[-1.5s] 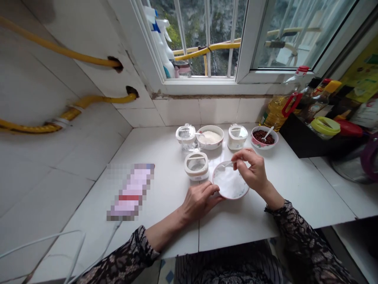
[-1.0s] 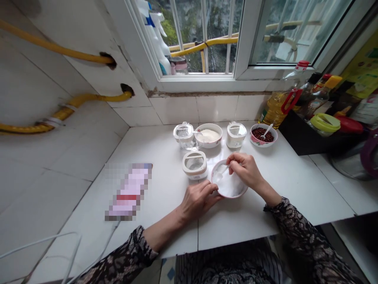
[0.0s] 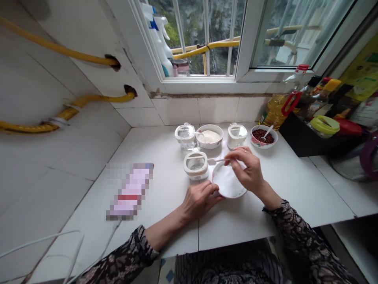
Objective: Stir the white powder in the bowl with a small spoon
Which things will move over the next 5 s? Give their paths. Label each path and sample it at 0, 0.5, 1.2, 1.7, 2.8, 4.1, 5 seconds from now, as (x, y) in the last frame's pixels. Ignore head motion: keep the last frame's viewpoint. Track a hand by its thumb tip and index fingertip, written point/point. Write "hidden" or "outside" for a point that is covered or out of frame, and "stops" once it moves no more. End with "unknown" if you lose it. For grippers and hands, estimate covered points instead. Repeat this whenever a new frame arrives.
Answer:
small white plastic spoon: (219, 161) (222, 173) (221, 163) (212, 161) (229, 173) (204, 168) (229, 169)
right hand: (230, 160)/(222, 163) (228, 167)/(224, 173) (233, 155)/(229, 157) (226, 163)/(218, 166) (236, 162)/(232, 169) (220, 167)/(208, 169) (239, 159)/(234, 162)

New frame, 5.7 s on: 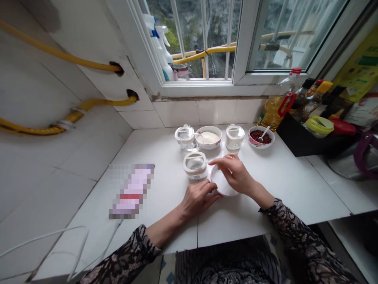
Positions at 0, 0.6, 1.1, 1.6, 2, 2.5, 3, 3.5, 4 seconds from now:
small white plastic spoon: (204, 164) (210, 161) (213, 159) (224, 171) (224, 170) (227, 164) (202, 166) (220, 170) (224, 170)
right hand: (220, 165)/(211, 164) (224, 162)/(216, 162) (226, 161)/(218, 160) (230, 165)/(226, 170) (232, 163)/(227, 167) (237, 156)/(233, 158) (215, 164)/(206, 166) (225, 165)/(221, 169) (231, 161)/(227, 167)

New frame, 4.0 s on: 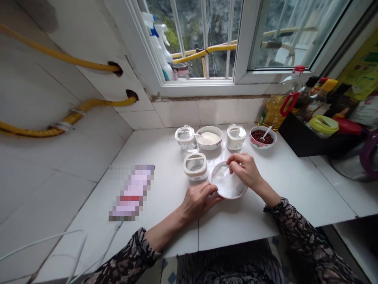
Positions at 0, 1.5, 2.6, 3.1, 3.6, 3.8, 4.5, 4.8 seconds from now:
small white plastic spoon: (224, 172) (226, 172) (220, 165) (207, 162) (220, 175) (224, 171) (204, 159) (214, 161)
right hand: (232, 163)/(228, 169) (232, 165)/(228, 171) (231, 157)/(226, 158) (221, 164)/(212, 166) (225, 168)/(221, 174) (232, 163)/(227, 169) (217, 163)/(209, 163) (227, 162)/(218, 164)

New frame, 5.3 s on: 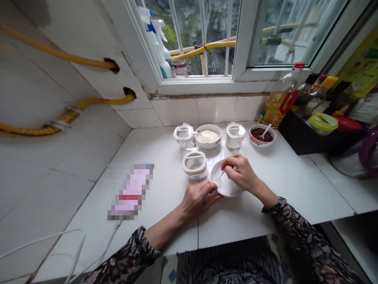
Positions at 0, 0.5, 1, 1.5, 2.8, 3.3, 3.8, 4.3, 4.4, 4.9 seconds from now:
small white plastic spoon: (221, 175) (225, 167) (219, 163) (205, 161) (229, 165) (211, 154) (226, 164) (222, 173) (223, 172) (224, 165)
right hand: (227, 167)/(223, 173) (233, 159)/(229, 163) (230, 154)/(226, 156) (219, 165)/(207, 166) (235, 159)/(231, 163) (224, 153)/(218, 153) (232, 157)/(227, 163) (227, 167)/(222, 174) (230, 164)/(225, 170) (234, 156)/(229, 158)

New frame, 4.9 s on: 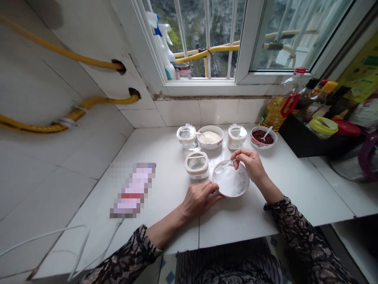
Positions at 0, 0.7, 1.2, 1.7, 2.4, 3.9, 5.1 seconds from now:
small white plastic spoon: (226, 166) (222, 164) (223, 179) (223, 176) (228, 165) (229, 167) (228, 164)
right hand: (235, 157)/(231, 159) (232, 158)/(226, 164) (228, 169)/(225, 177) (229, 167)/(226, 175) (237, 156)/(233, 159) stops

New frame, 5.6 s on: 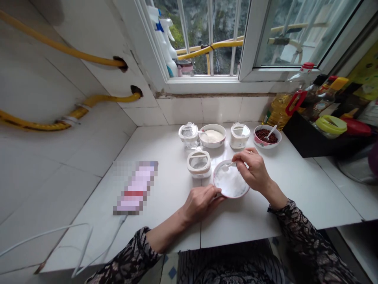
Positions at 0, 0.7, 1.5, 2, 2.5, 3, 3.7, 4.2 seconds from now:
small white plastic spoon: (230, 166) (230, 167) (233, 167) (210, 159) (231, 170) (225, 173) (228, 171) (229, 169)
right hand: (237, 161)/(231, 165) (239, 157)/(234, 161) (239, 158)/(235, 162) (222, 160)/(216, 161) (238, 161)/(234, 167) (234, 163)/(229, 169) (235, 161)/(230, 167) (236, 160)/(232, 165)

